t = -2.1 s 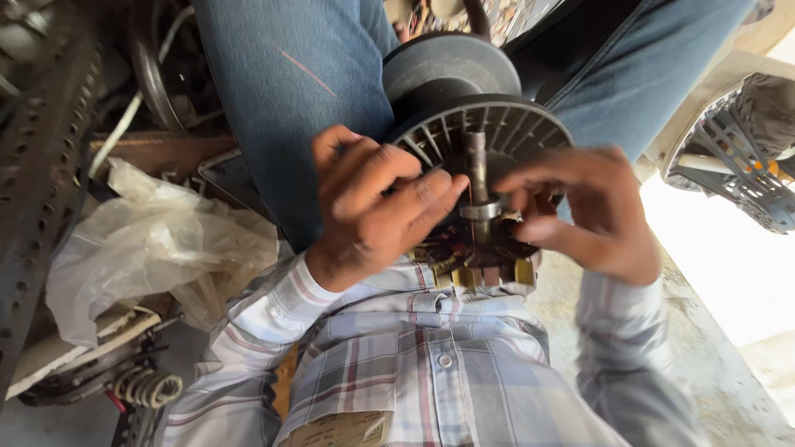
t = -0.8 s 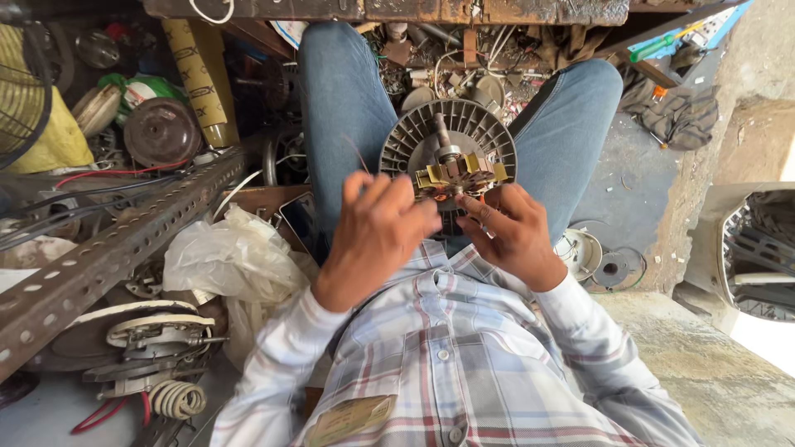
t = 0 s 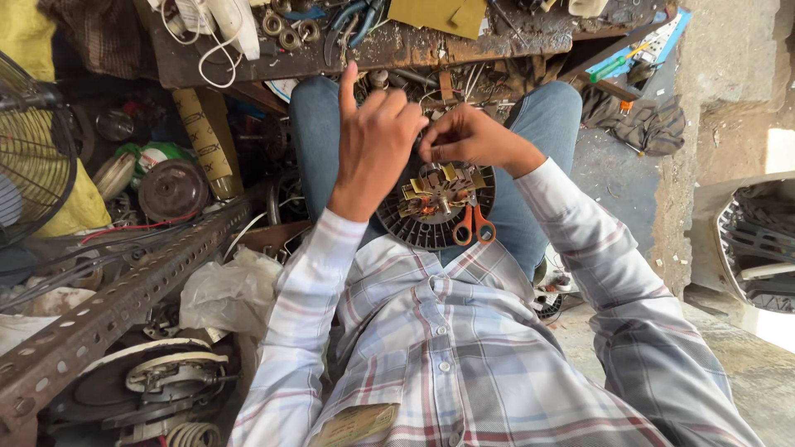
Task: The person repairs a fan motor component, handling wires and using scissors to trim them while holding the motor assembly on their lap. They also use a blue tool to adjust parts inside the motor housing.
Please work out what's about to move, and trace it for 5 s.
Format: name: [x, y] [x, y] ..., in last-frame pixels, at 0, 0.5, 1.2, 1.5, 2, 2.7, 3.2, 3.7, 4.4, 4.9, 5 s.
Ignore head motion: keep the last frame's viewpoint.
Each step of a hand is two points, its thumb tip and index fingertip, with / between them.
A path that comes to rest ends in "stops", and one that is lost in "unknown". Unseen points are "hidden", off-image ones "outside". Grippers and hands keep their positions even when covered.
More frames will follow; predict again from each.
fan motor stator with shaft: [440, 189] [440, 189] [440, 189] [435, 175] [435, 182] [434, 183] [434, 174] stops
left hand: [425, 113]/[415, 120] [421, 122]/[408, 130] [436, 243]/[433, 233] [421, 204]/[408, 205] [403, 150]/[391, 148] [421, 145]/[408, 147] [416, 133]/[404, 139] [416, 133]/[406, 136] [418, 141]/[405, 142] stops
right hand: [432, 155]/[426, 151] [418, 157]/[414, 148] [448, 155]/[443, 141] [441, 217]/[439, 189] [439, 218]/[441, 200] [461, 168]/[454, 158] [457, 169]/[451, 158] [457, 167]/[451, 156] [457, 180]/[440, 153] [484, 176]/[469, 157] [479, 177]/[462, 160]

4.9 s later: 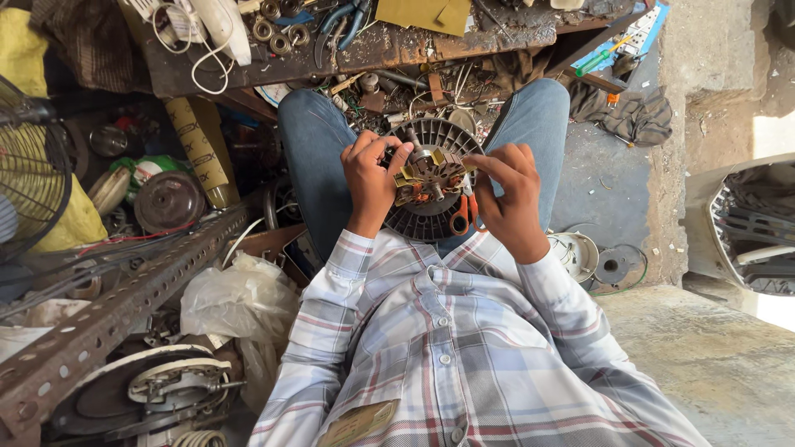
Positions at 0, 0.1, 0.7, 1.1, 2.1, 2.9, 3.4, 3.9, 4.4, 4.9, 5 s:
left hand: [413, 144]/[399, 147] [412, 144]/[399, 147] [412, 144]/[397, 146] [418, 147]/[404, 155] [410, 155]/[393, 155] [463, 203]/[458, 193] [412, 169]/[399, 171] [436, 118]/[424, 118] [442, 235]/[439, 224] [413, 116]/[399, 123] [419, 116]/[404, 118]
right hand: [482, 178]/[466, 160] [477, 180]/[460, 164] [436, 145]/[420, 166] [459, 137]/[430, 143] [443, 207]/[439, 183] [447, 141]/[438, 136] [441, 212]/[436, 185] [426, 141]/[427, 135] [451, 164]/[443, 156] [447, 192]/[450, 178] [455, 150]/[462, 152]

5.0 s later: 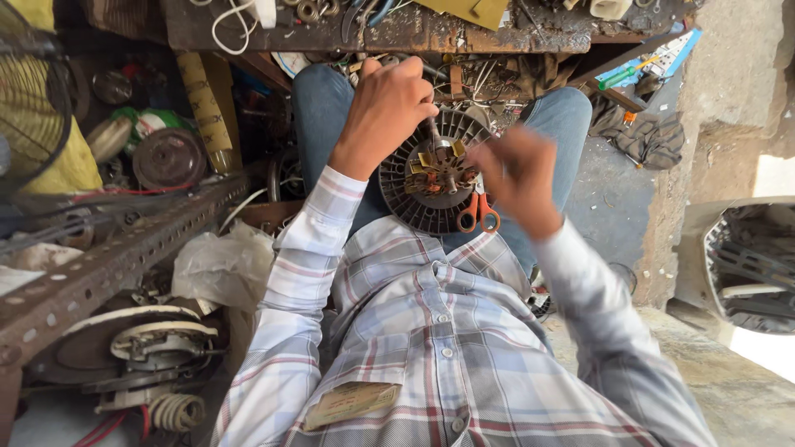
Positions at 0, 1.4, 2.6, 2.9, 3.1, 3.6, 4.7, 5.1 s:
thin copper wire: hidden [352, 148] hidden hidden hidden [360, 162] hidden hidden
left hand: [438, 109]/[423, 109] [439, 231]/[433, 222] [423, 123]/[408, 118] [444, 96]/[431, 95] [455, 145]/[442, 147] [429, 225]/[417, 225] [443, 89]/[435, 92] [440, 201]/[438, 194]
right hand: [469, 149]/[476, 152] [469, 167]/[464, 151] [455, 172]/[460, 160] [436, 129]/[435, 125] [452, 130]/[446, 125] [450, 190]/[445, 173] [436, 134]/[436, 128] [457, 138]/[450, 133]

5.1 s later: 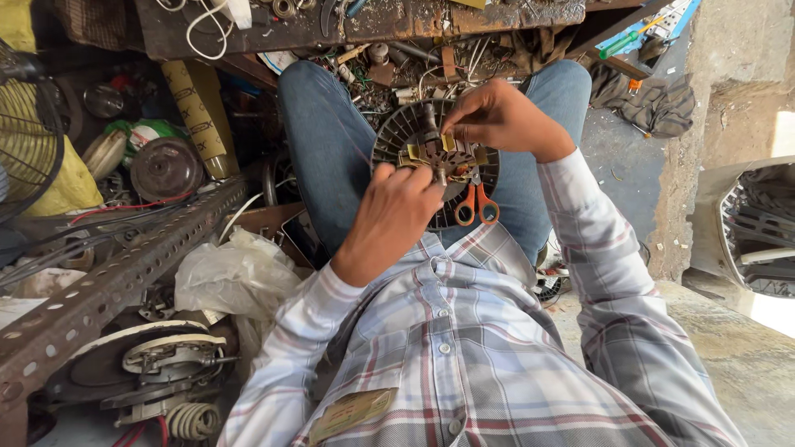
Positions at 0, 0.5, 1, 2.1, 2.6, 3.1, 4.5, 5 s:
fan motor stator with shaft: [440, 160] [442, 161] [443, 163] [428, 173] [428, 173] [426, 173] [444, 169] [438, 176]
left hand: [440, 198]/[438, 192] [417, 135]/[400, 144] [413, 117]/[402, 115] [417, 130]/[400, 134] [427, 152]/[415, 155] [413, 247]/[413, 239] [438, 152]/[421, 162] [422, 229]/[416, 229]
right hand: [455, 129]/[447, 124] [447, 198]/[443, 169] [448, 200]/[444, 177] [454, 166]/[447, 134] [435, 152]/[433, 148] [447, 205]/[440, 195] [434, 154]/[433, 145] [448, 221]/[440, 203]

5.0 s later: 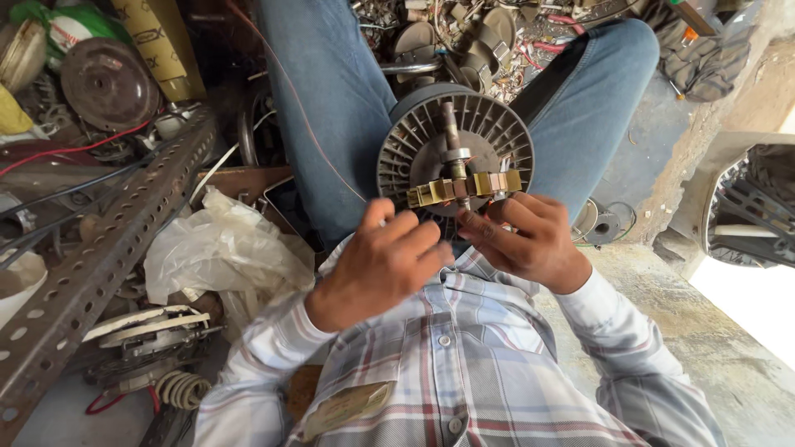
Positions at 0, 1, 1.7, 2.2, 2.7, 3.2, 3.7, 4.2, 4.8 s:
thin copper wire: [311, 137] hidden hidden hidden [313, 128] [326, 129] [339, 131] [290, 80] [364, 90]
fan motor stator with shaft: [462, 187] [459, 184] [458, 190] [458, 185] [458, 185] [458, 185] [457, 183] [457, 186] [490, 180]
left hand: [441, 250]/[434, 249] [474, 227]/[457, 231] [440, 155]/[420, 155] [472, 121]/[453, 128] [436, 254]/[428, 255] [452, 121]/[430, 124] [473, 223]/[457, 234] [427, 174]/[414, 182] [483, 179]/[462, 191]
right hand: [466, 232]/[461, 216] [468, 158]/[461, 150] [462, 244]/[463, 210] [456, 147]/[453, 136] [478, 193]/[465, 187] [477, 213]/[489, 195] [477, 166]/[471, 158] [456, 238]/[457, 204] [472, 157]/[466, 146]

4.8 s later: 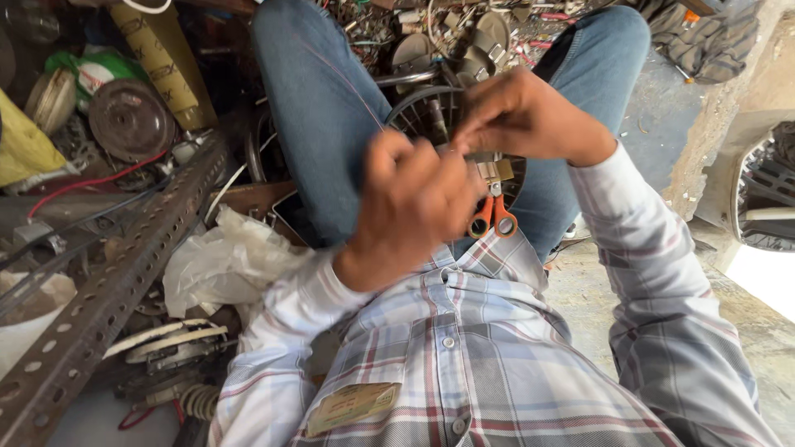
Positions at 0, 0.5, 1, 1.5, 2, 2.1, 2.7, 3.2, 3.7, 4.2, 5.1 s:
thin copper wire: [354, 92] [312, 114] [311, 122] [310, 129] [411, 145] [423, 147] [334, 126] [324, 121] [312, 115] [299, 109] hidden
fan motor stator with shaft: [482, 173] [456, 176] [448, 178] [448, 178] [454, 178] [450, 178] [450, 178] [452, 178] [477, 171] [450, 178] [450, 181]
left hand: [475, 172]/[455, 185] [428, 203]/[415, 208] [441, 110]/[427, 114] [428, 242]/[424, 238] [420, 117]/[406, 124] [417, 113]/[403, 117] [455, 238]/[449, 244] [422, 138]/[404, 147] [464, 169]/[446, 182] [428, 203]/[411, 207] [419, 121]/[398, 129]
right hand: [465, 152]/[459, 142] [456, 228]/[459, 195] [448, 147]/[452, 131] [464, 190]/[474, 190] [463, 228]/[473, 209] [468, 211]/[487, 199] [476, 151]/[473, 147] [459, 228]/[458, 193] [457, 152]/[453, 143] [455, 223]/[450, 194] [457, 231]/[457, 209]

